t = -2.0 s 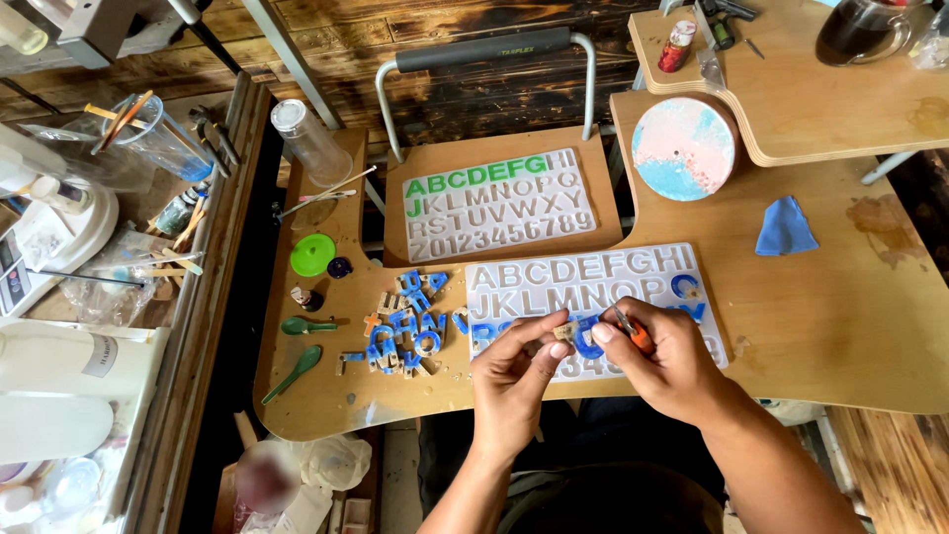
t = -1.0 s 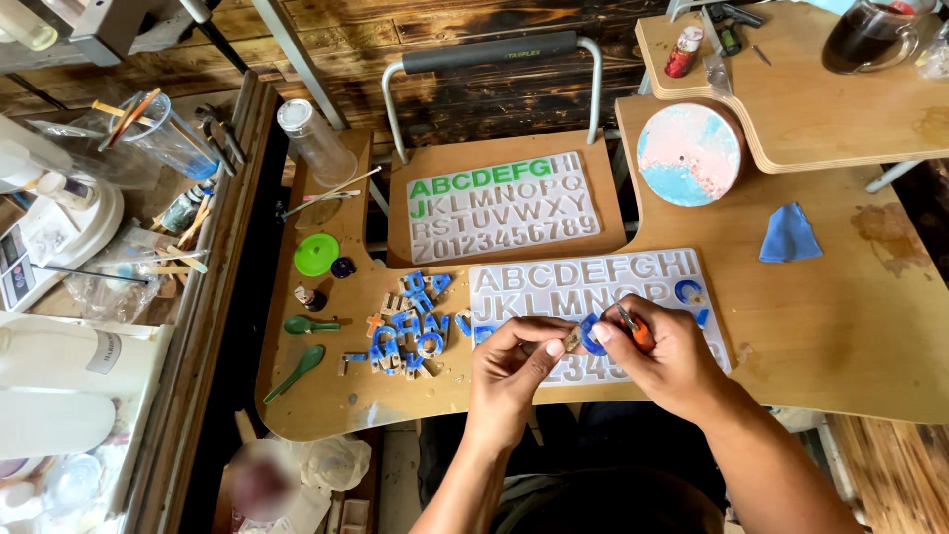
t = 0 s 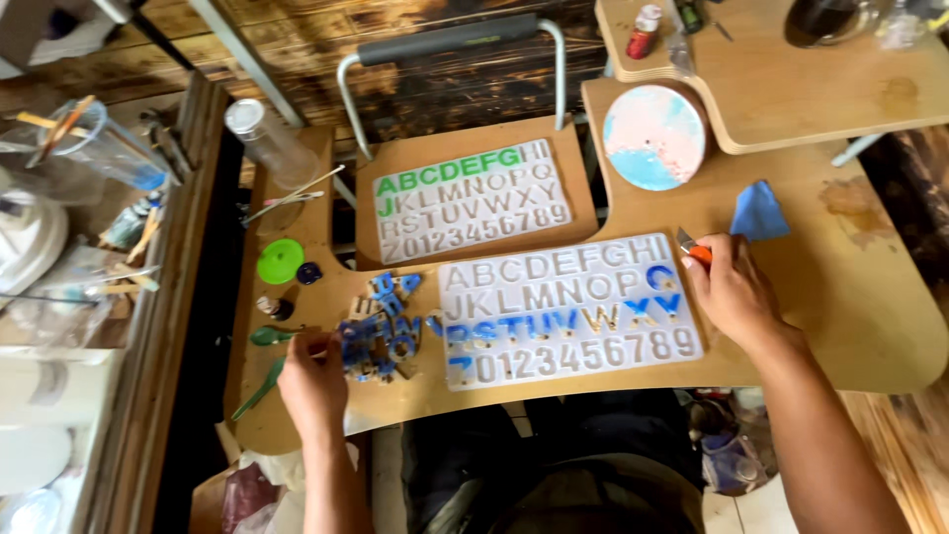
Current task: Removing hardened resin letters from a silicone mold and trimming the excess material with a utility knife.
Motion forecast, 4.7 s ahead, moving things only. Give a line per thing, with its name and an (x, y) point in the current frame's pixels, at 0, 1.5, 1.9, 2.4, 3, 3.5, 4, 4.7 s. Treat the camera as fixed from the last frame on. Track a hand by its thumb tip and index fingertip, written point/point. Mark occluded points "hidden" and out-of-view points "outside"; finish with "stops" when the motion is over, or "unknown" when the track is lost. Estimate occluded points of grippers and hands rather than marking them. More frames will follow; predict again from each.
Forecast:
orange utility knife: (700, 254) (734, 278) stops
blue and beige resin letter Q: (661, 277) (667, 264) (658, 265) (647, 270) (640, 277) (601, 282) (517, 323) (503, 333)
left hand: (334, 338)/(330, 340) (649, 287)/(641, 259) (646, 290)/(640, 259) (638, 274)/(626, 271) (633, 280)/(642, 269) (599, 290)/(603, 268) (524, 332)/(528, 290) (522, 338)/(525, 323)
right hand: (689, 264)/(707, 245) (668, 269)/(670, 253) (662, 273)/(667, 258) (660, 290)/(660, 266) (665, 275)/(665, 253) (615, 291)/(606, 276) (554, 315)/(548, 300) (547, 331)/(542, 313)

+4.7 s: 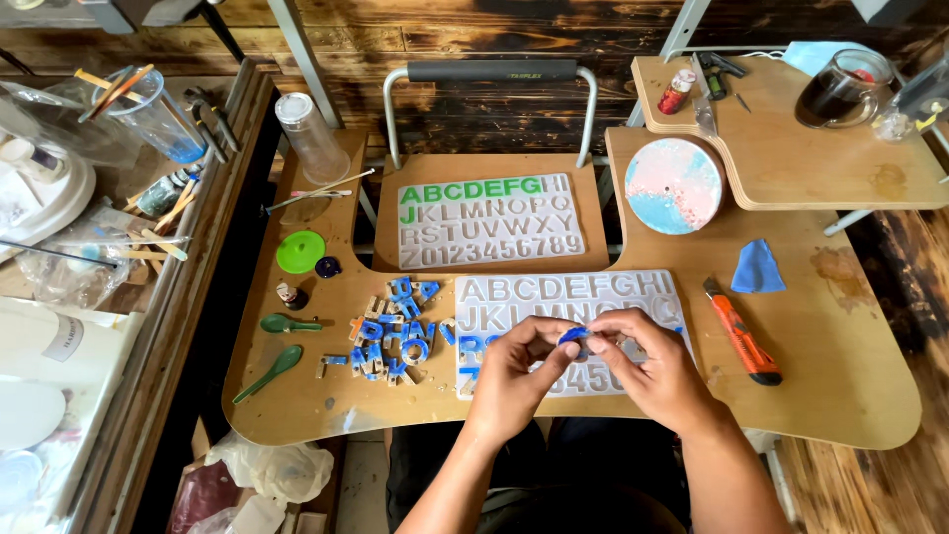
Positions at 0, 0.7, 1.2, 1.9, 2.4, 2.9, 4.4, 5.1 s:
orange utility knife: (743, 334) (738, 304) (647, 368) (616, 379) (620, 386) (648, 379) stops
blue and beige resin letter Q: (575, 337) (587, 338) (589, 341) (568, 346) (575, 362) (582, 367) (588, 364) (592, 362)
left hand: (576, 348)/(579, 335) (568, 334)/(579, 353) (573, 353)/(584, 362) (574, 376)/(568, 360) (590, 388)/(570, 377) (555, 360)/(587, 380) (574, 376)/(599, 387) (563, 363)/(580, 374)
right hand: (596, 346)/(592, 329) (738, 322)/(744, 309) (638, 382)/(634, 340) (600, 396)/(591, 334) (607, 403)/(595, 345) (607, 384)/(603, 334) (618, 404)/(618, 350) (607, 391)/(614, 343)

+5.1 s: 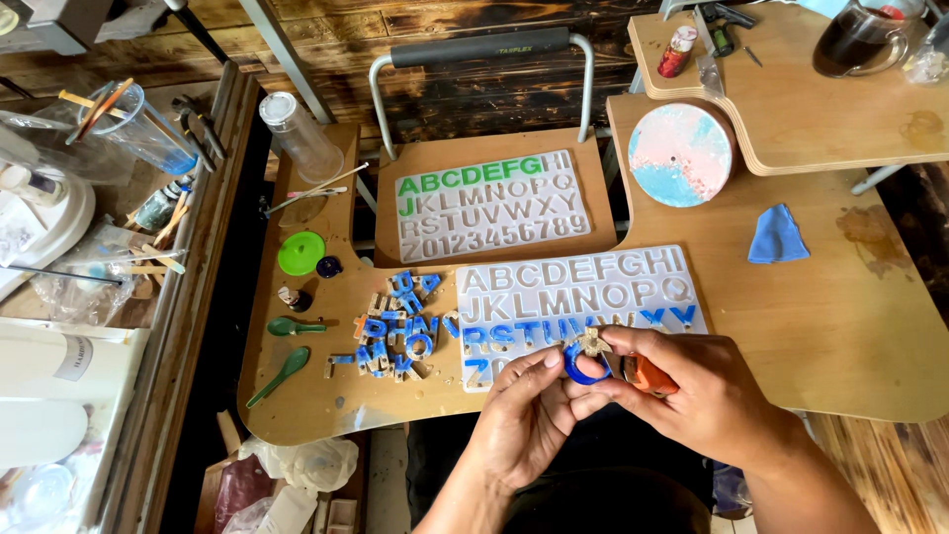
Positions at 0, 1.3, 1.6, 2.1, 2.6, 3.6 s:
orange utility knife: (652, 375) (654, 361) (654, 363) (655, 356) (654, 357) (631, 384)
blue and beige resin letter Q: (587, 357) (580, 351) (582, 354) (585, 349) (582, 349) (567, 356)
left hand: (557, 360)/(574, 370) (572, 357)/(576, 343) (562, 354)/(575, 350) (559, 357)/(582, 335) (569, 363)/(580, 336) (574, 389)/(574, 332)
right hand: (605, 386)/(610, 337) (608, 366)/(604, 338) (609, 371)/(612, 346) (614, 360)/(614, 337) (613, 357)/(611, 343) (617, 400)/(603, 364)

